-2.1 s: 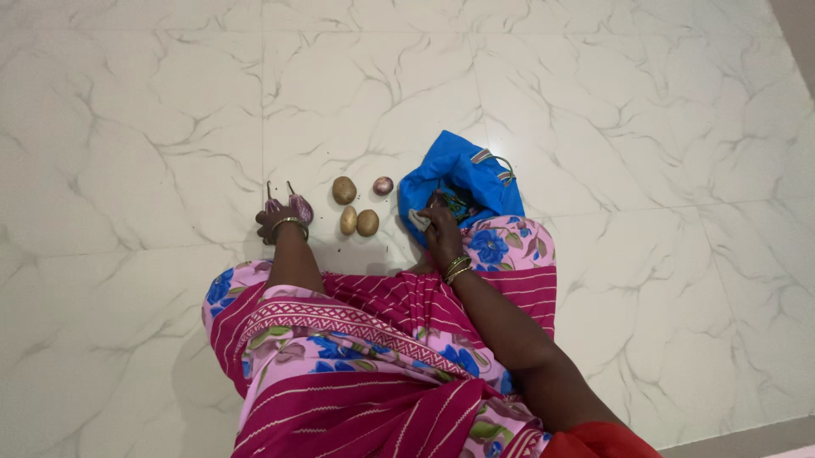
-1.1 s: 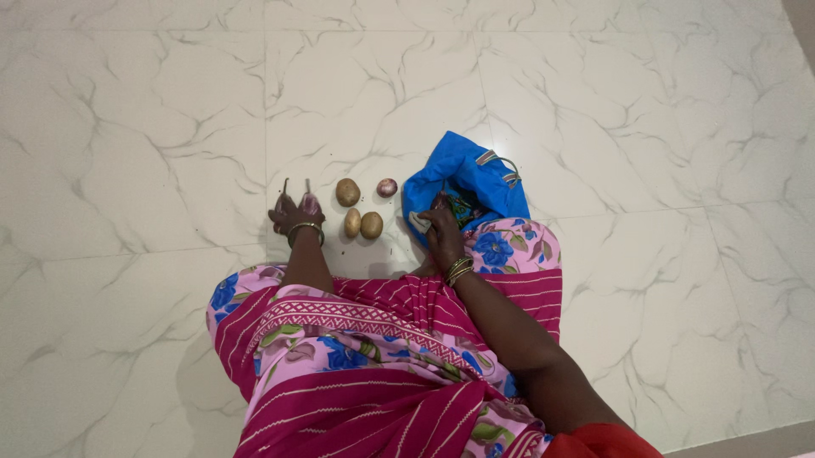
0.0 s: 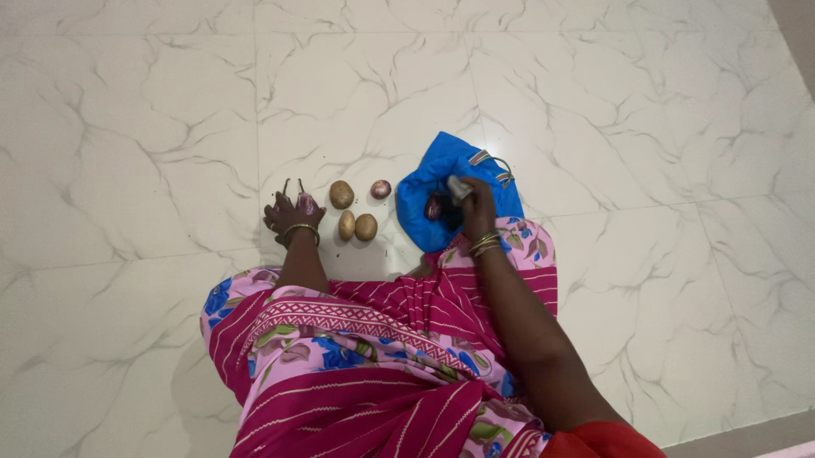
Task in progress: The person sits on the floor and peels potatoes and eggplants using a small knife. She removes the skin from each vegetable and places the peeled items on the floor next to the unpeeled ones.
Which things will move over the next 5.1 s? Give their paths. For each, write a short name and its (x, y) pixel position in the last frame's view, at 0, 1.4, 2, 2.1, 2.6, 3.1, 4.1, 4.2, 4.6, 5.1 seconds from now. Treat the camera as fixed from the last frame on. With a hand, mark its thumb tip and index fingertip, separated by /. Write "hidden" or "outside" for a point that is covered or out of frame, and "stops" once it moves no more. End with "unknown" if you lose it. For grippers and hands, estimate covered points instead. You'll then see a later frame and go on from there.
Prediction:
striped eggplant with long stem: (434, 207) (407, 229) (386, 230) (389, 230) (387, 242) (391, 227) (395, 237) stops
small grey cloth: (457, 188) (408, 225) (413, 218) (410, 215) (388, 233) (407, 223) (403, 222) (403, 223) (397, 228) (391, 235)
left hand: (324, 209)/(276, 194) (382, 230)/(387, 234) (389, 228)/(394, 217) (395, 236)/(396, 215) (395, 255)/(395, 232) (392, 238)/(388, 213) (399, 249)/(396, 227) (395, 245)/(392, 222) stops
right hand: (465, 195)/(463, 182) (420, 235)/(409, 218) (423, 222)/(417, 209) (419, 223)/(415, 208) (398, 246)/(385, 233) (414, 231)/(408, 215) (412, 229)/(405, 215) (409, 229)/(407, 215) (408, 235)/(401, 221) (405, 246)/(392, 231)

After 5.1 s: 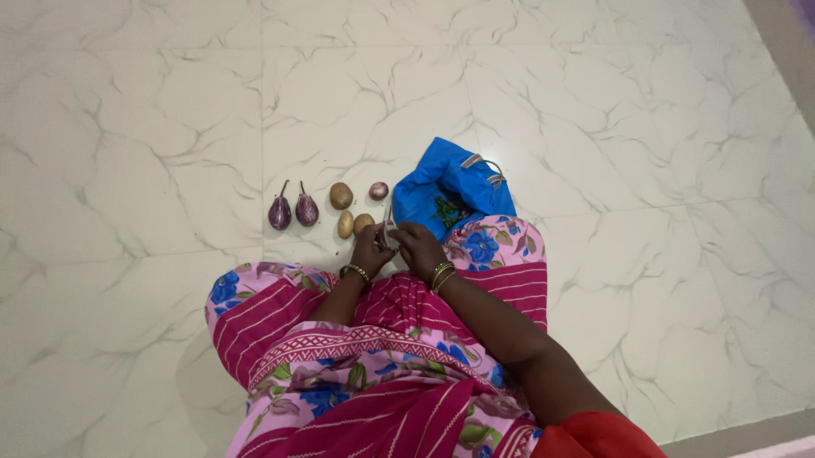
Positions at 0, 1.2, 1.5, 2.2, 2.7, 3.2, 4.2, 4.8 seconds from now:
small grey cloth: (391, 238) (405, 228) (390, 235) (401, 232) (386, 238) (402, 228) (395, 235) (404, 230)
left hand: (395, 252)/(388, 225) (402, 257)/(396, 226) (393, 253)/(394, 227) (400, 257)/(393, 234) (401, 253)/(392, 229) (403, 256)/(395, 230) (402, 251)/(401, 239) (398, 248)/(391, 222)
right hand: (404, 249)/(392, 234) (411, 234)/(406, 224) (403, 248)/(392, 237) (411, 236)/(400, 225) (401, 251)/(389, 240) (414, 233)/(400, 221) (408, 241)/(394, 229) (412, 238)/(405, 226)

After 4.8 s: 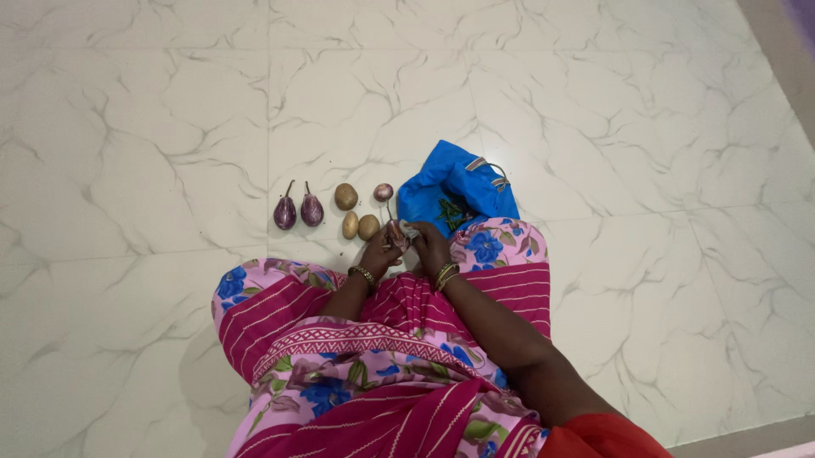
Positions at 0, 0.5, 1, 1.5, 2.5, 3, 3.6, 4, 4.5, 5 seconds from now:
striped eggplant with long stem: (396, 237) (395, 237) (387, 234) (396, 238) (390, 232) (395, 240) (383, 231) (393, 236) (380, 229) (394, 234)
small grey cloth: (407, 230) (404, 232) (395, 238) (409, 229) (406, 230) (399, 238) (392, 236) (400, 233) (396, 234) (405, 228)
left hand: (402, 248)/(394, 223) (404, 248)/(403, 234) (397, 252)/(392, 228) (403, 249)/(402, 240) (400, 241)/(399, 236) (403, 250)/(402, 240) (390, 245)/(389, 230) (400, 249)/(397, 240) (386, 240)/(382, 225) (400, 246)/(399, 237)
right hand: (415, 238)/(409, 226) (414, 238)/(406, 225) (410, 247)/(396, 235) (416, 237)/(407, 225) (414, 238)/(407, 224) (413, 243)/(399, 231) (406, 248)/(392, 233) (410, 238)/(398, 225) (409, 245)/(396, 229) (415, 240)/(404, 223)

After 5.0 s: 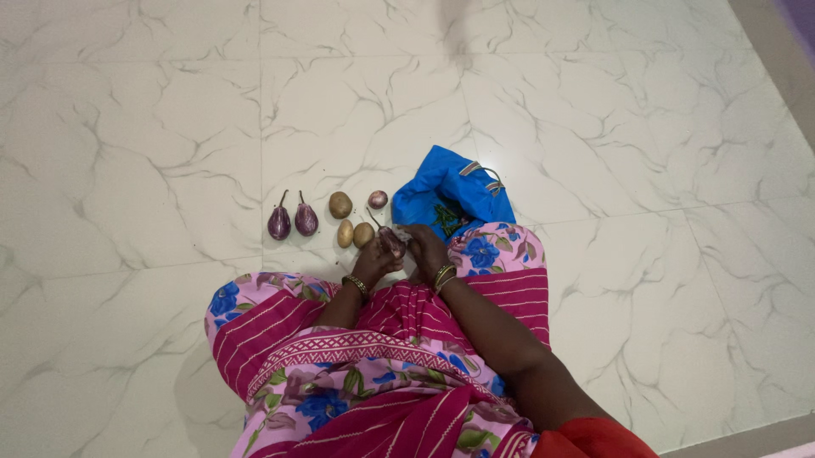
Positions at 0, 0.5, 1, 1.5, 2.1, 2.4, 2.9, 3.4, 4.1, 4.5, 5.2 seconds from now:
left hand: (398, 252)/(396, 244) (395, 254)/(396, 241) (395, 256)/(395, 242) (389, 249)/(384, 235) (398, 255)/(397, 244) (388, 248)/(386, 236) (400, 258)/(397, 249) (386, 248)/(381, 235) (389, 251)/(383, 236) (401, 261)/(398, 248) (398, 259)/(395, 244)
right hand: (412, 245)/(401, 229) (407, 249)/(393, 234) (404, 252)/(391, 237) (402, 251)/(389, 236) (415, 244)/(404, 228) (408, 251)/(395, 234) (408, 247)/(396, 233) (405, 250)/(392, 235) (408, 251)/(395, 234) (412, 249)/(397, 234) (401, 254)/(387, 240)

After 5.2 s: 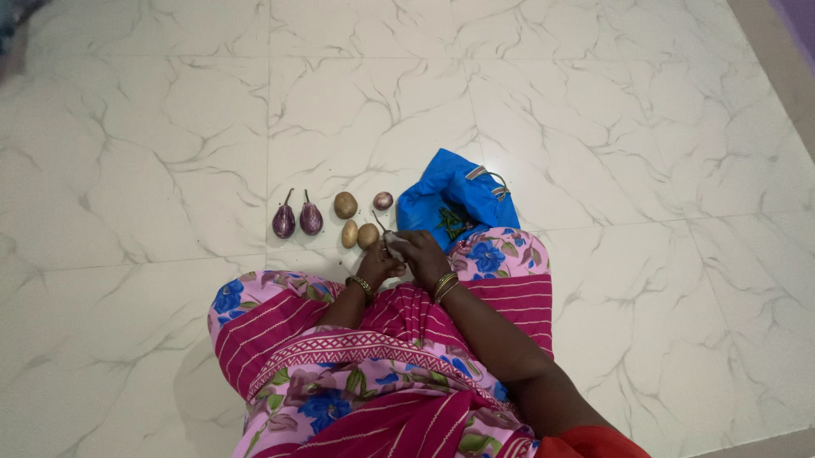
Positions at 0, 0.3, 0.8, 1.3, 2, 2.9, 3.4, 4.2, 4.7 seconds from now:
small grey cloth: (395, 244) (409, 235) (402, 242) (397, 242) (405, 244) (406, 235) (416, 236) (392, 249) (410, 235)
left hand: (401, 258)/(399, 243) (405, 256)/(401, 243) (390, 252)/(381, 233) (405, 261)/(400, 249) (392, 247)/(389, 239) (401, 255)/(401, 243) (402, 252)/(403, 242) (404, 267)/(398, 258) (401, 253)/(399, 244)
right hand: (405, 253)/(391, 239) (421, 244)/(411, 230) (413, 252)/(402, 236) (408, 254)/(395, 240) (413, 250)/(406, 235) (419, 245)/(409, 232) (419, 246)/(411, 235) (398, 265)/(387, 254) (420, 245)/(410, 232)

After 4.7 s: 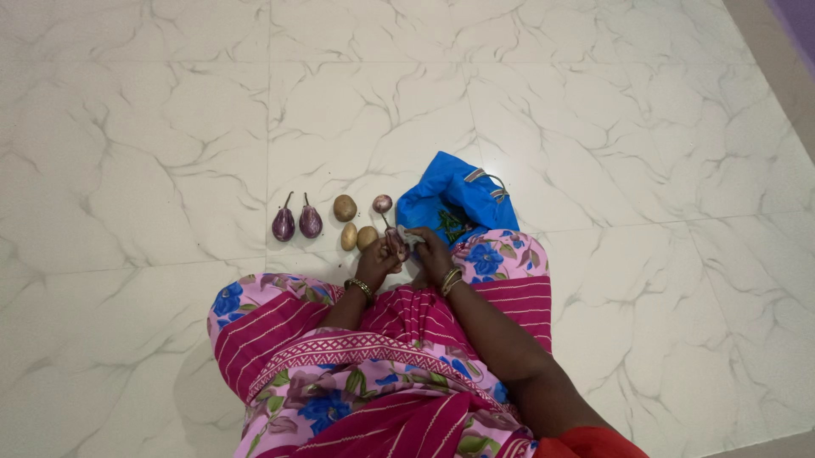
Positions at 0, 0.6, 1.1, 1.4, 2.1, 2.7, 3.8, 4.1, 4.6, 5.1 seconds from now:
small grey cloth: (409, 237) (411, 239) (391, 249) (401, 243) (417, 239) (406, 242) (414, 240) (415, 238) (391, 252) (405, 241)
right hand: (419, 247)/(409, 234) (417, 248)/(410, 236) (398, 263)/(387, 252) (416, 250)/(404, 238) (416, 244)/(410, 237) (414, 251)/(407, 236) (415, 249)/(409, 240) (418, 249)/(409, 238) (401, 264)/(388, 256) (416, 250)/(406, 235)

